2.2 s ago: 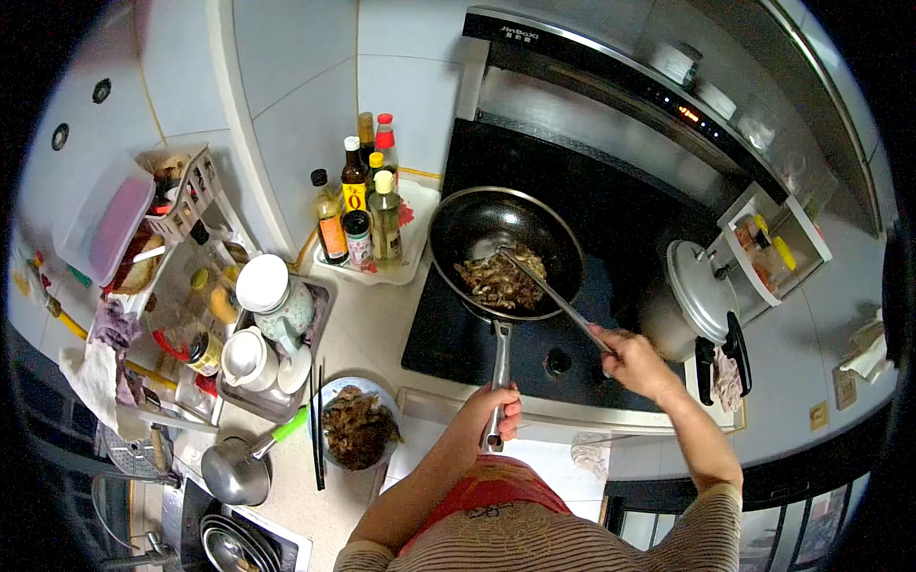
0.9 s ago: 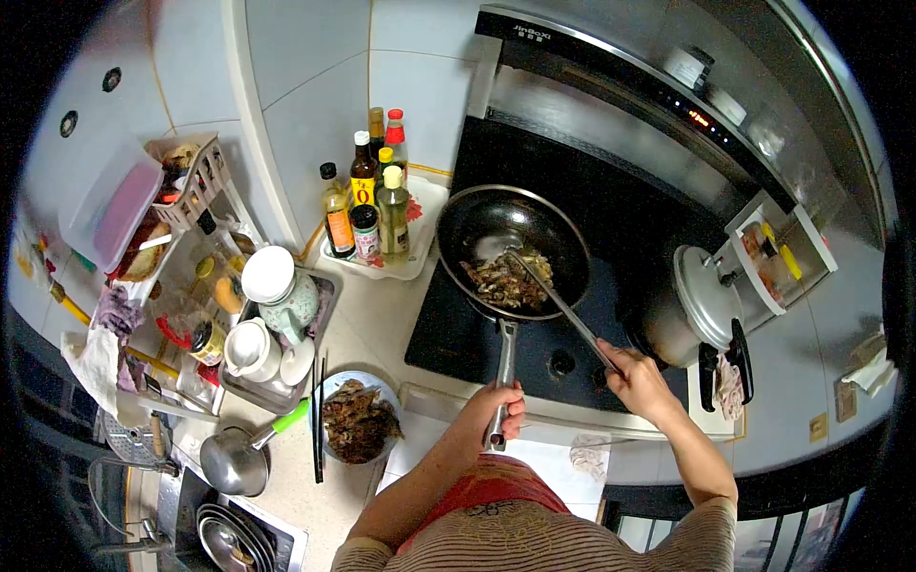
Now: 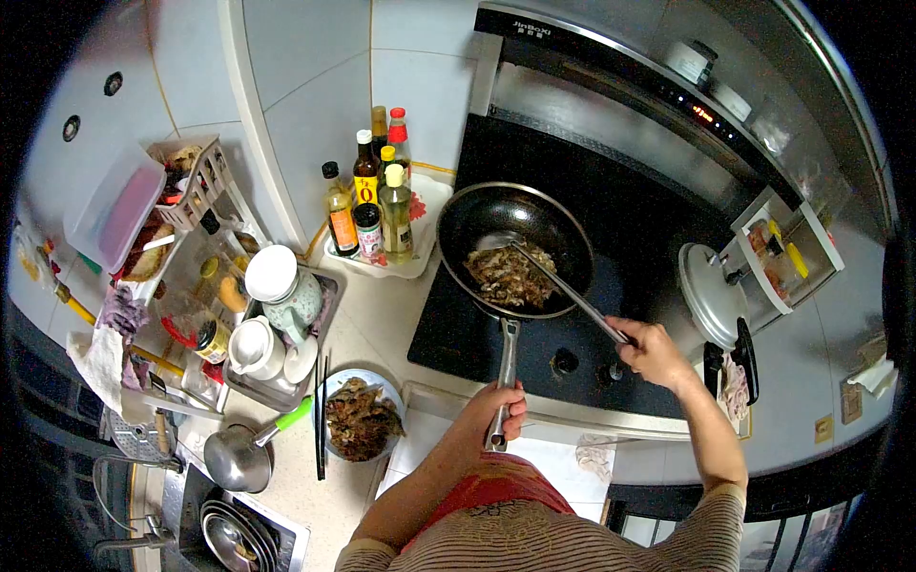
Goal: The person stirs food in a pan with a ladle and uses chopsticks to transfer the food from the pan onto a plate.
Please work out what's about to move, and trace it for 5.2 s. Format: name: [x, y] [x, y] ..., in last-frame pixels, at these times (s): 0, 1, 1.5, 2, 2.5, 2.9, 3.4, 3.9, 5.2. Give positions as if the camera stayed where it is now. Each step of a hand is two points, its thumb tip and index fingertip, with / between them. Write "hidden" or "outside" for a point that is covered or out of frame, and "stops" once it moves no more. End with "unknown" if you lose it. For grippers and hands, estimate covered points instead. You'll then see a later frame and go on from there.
long steel ladle: [564, 286] [570, 283] [574, 271] [564, 277] [558, 290] [579, 289] [587, 326] [593, 350] [624, 321]
left hand: [521, 394]/[519, 390] [523, 392]/[521, 388] [519, 391]/[518, 390] [521, 387]/[519, 387] [516, 382]/[514, 394] [513, 387]/[513, 389] [496, 407]/[496, 403] [506, 407]/[501, 404] [521, 398]/[509, 392]
right hand: [626, 352]/[612, 322] [626, 362]/[617, 328] [623, 355]/[616, 319] [604, 352]/[599, 319] [602, 361]/[596, 329] [626, 372]/[619, 341] [651, 430]/[644, 391] [671, 444]/[661, 412] [691, 407]/[680, 376]

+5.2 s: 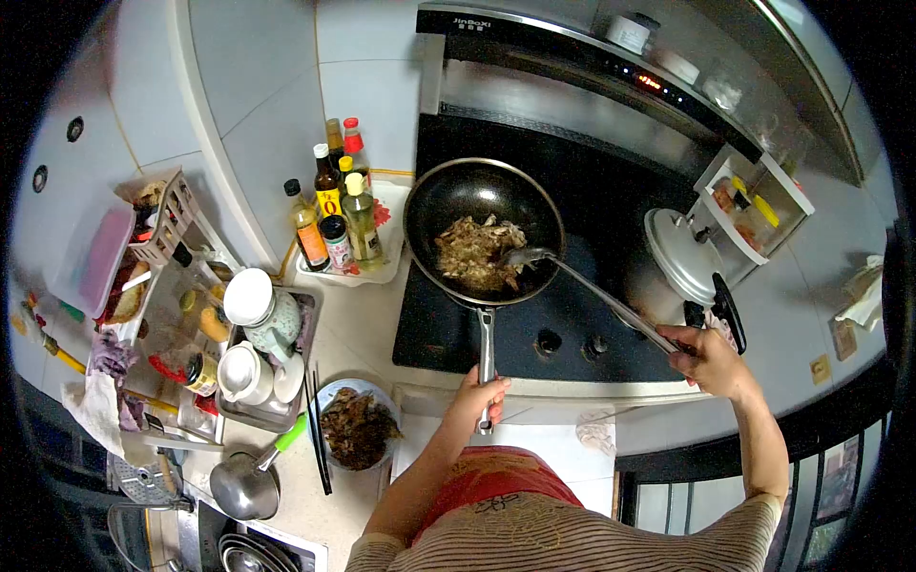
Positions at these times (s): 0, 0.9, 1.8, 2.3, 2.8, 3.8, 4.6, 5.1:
black wok with steel handle: [484, 236] [482, 236] [488, 234] [493, 231] [510, 224] [519, 246] [512, 252] [507, 251]
long steel ladle: [595, 290] [581, 285] [587, 264] [579, 270] [585, 280] [583, 290] [569, 309] [568, 291]
left hand: [509, 382]/[496, 378] [505, 379]/[493, 375] [496, 378]/[487, 375] [496, 358]/[489, 363] [492, 340]/[490, 345] [493, 392]/[504, 374] [495, 372]/[494, 382] [492, 374]/[492, 383]
right hand: [677, 362]/[660, 335] [661, 356]/[646, 328] [631, 334]/[624, 306] [615, 327]/[609, 302] [620, 337]/[611, 314] [612, 353]/[607, 328] [616, 385]/[606, 351] [608, 369]/[603, 336]

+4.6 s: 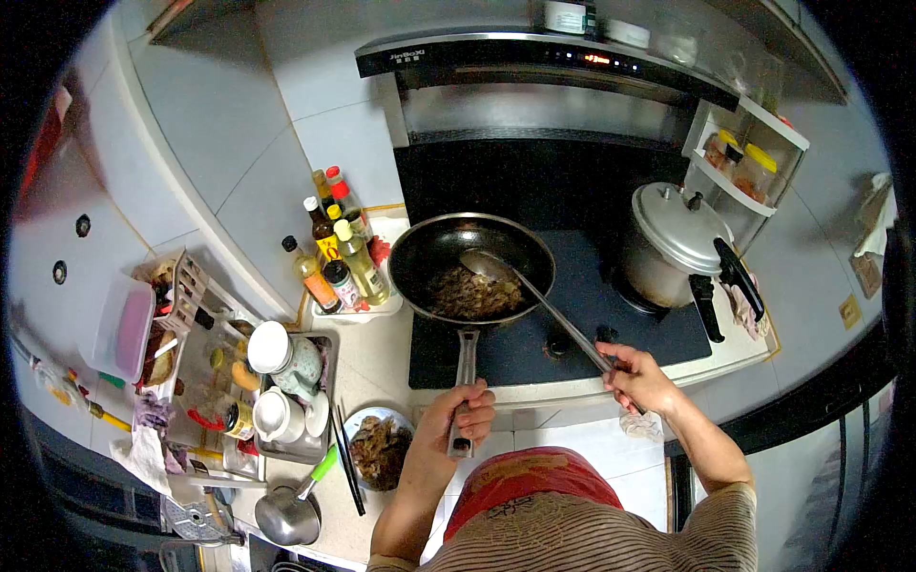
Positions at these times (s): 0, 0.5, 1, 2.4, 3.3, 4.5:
long steel ladle: [554, 312] [550, 293] [545, 284] [565, 292] [567, 295] [565, 317]
left hand: [474, 387]/[474, 396] [472, 389]/[473, 397] [473, 388]/[478, 395] [475, 395]/[473, 406] [472, 392]/[475, 399] [472, 413]/[479, 395]
right hand: [614, 380]/[601, 346] [603, 365]/[595, 332] [593, 344]/[586, 314] [619, 345]/[609, 320] [618, 351]/[610, 325] [623, 362]/[608, 337]

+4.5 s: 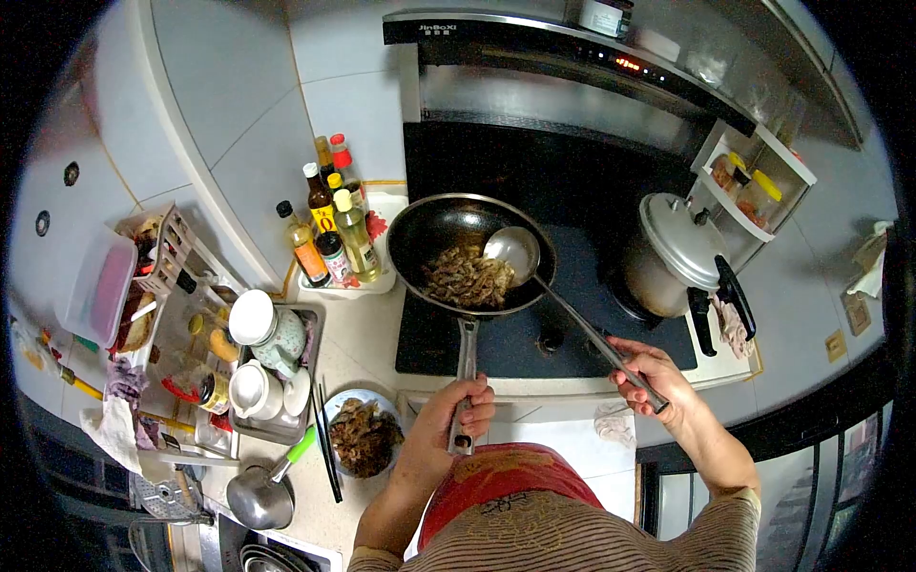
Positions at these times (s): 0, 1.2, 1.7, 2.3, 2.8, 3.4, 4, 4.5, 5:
long steel ladle: [572, 313] [574, 295] [538, 303] [551, 278] [557, 274] [551, 277] [529, 294] [540, 288] [543, 277]
left hand: [474, 405]/[482, 387] [473, 386]/[474, 392] [478, 385]/[474, 389] [479, 379]/[477, 388] [495, 377]/[500, 393] [462, 373]/[502, 377] [421, 399]/[449, 402] [409, 409]/[433, 417] [410, 403]/[435, 408]
right hand: [628, 365]/[612, 338] [624, 378]/[616, 340] [595, 387]/[584, 352] [592, 358]/[585, 326] [603, 340]/[593, 309] [586, 345]/[581, 310] [580, 385]/[576, 349] [573, 370]/[571, 331] [576, 353]/[576, 319]

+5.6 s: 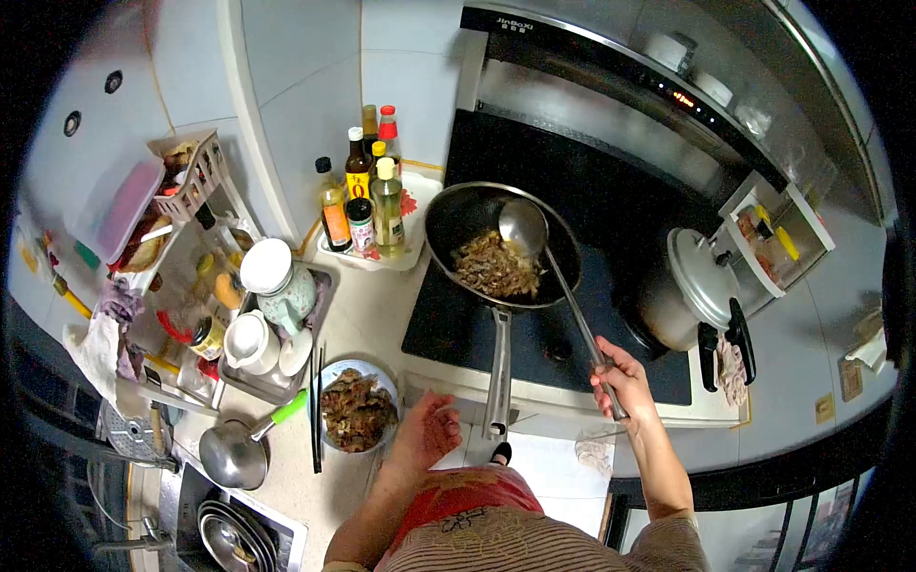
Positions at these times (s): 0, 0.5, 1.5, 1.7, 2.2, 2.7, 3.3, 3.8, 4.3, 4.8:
right hand: [600, 370]/[599, 338] [582, 366]/[587, 333] [591, 375]/[595, 340] [604, 381]/[606, 347] [615, 406]/[615, 367] [610, 402]/[615, 364] [604, 383]/[608, 347] [609, 392]/[610, 357] [606, 398]/[608, 363] [608, 405]/[610, 364]

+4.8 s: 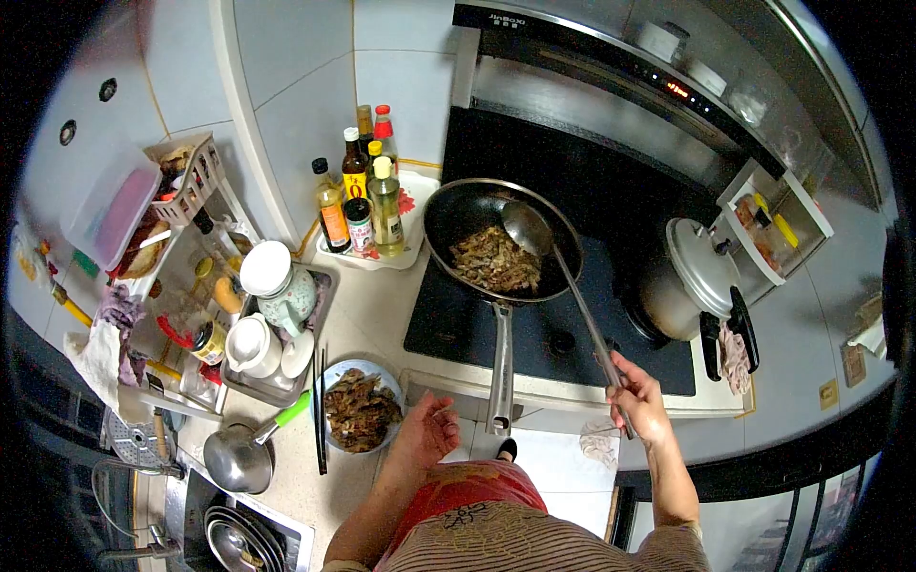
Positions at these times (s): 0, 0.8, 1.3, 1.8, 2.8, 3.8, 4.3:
long steel ladle: [577, 296] [559, 305] [573, 291] [575, 291] [568, 275] [584, 263] [578, 267]
left hand: [427, 394]/[448, 403] [430, 395]/[450, 403] [427, 398]/[447, 406] [424, 400]/[445, 408] [519, 377]/[525, 361] [523, 384]/[513, 360] [527, 388]/[518, 361]
right hand: [613, 396]/[614, 354] [605, 404]/[602, 366] [608, 380]/[609, 342] [603, 368]/[604, 334] [603, 355]/[599, 322] [606, 337]/[608, 303] [598, 342]/[601, 310]

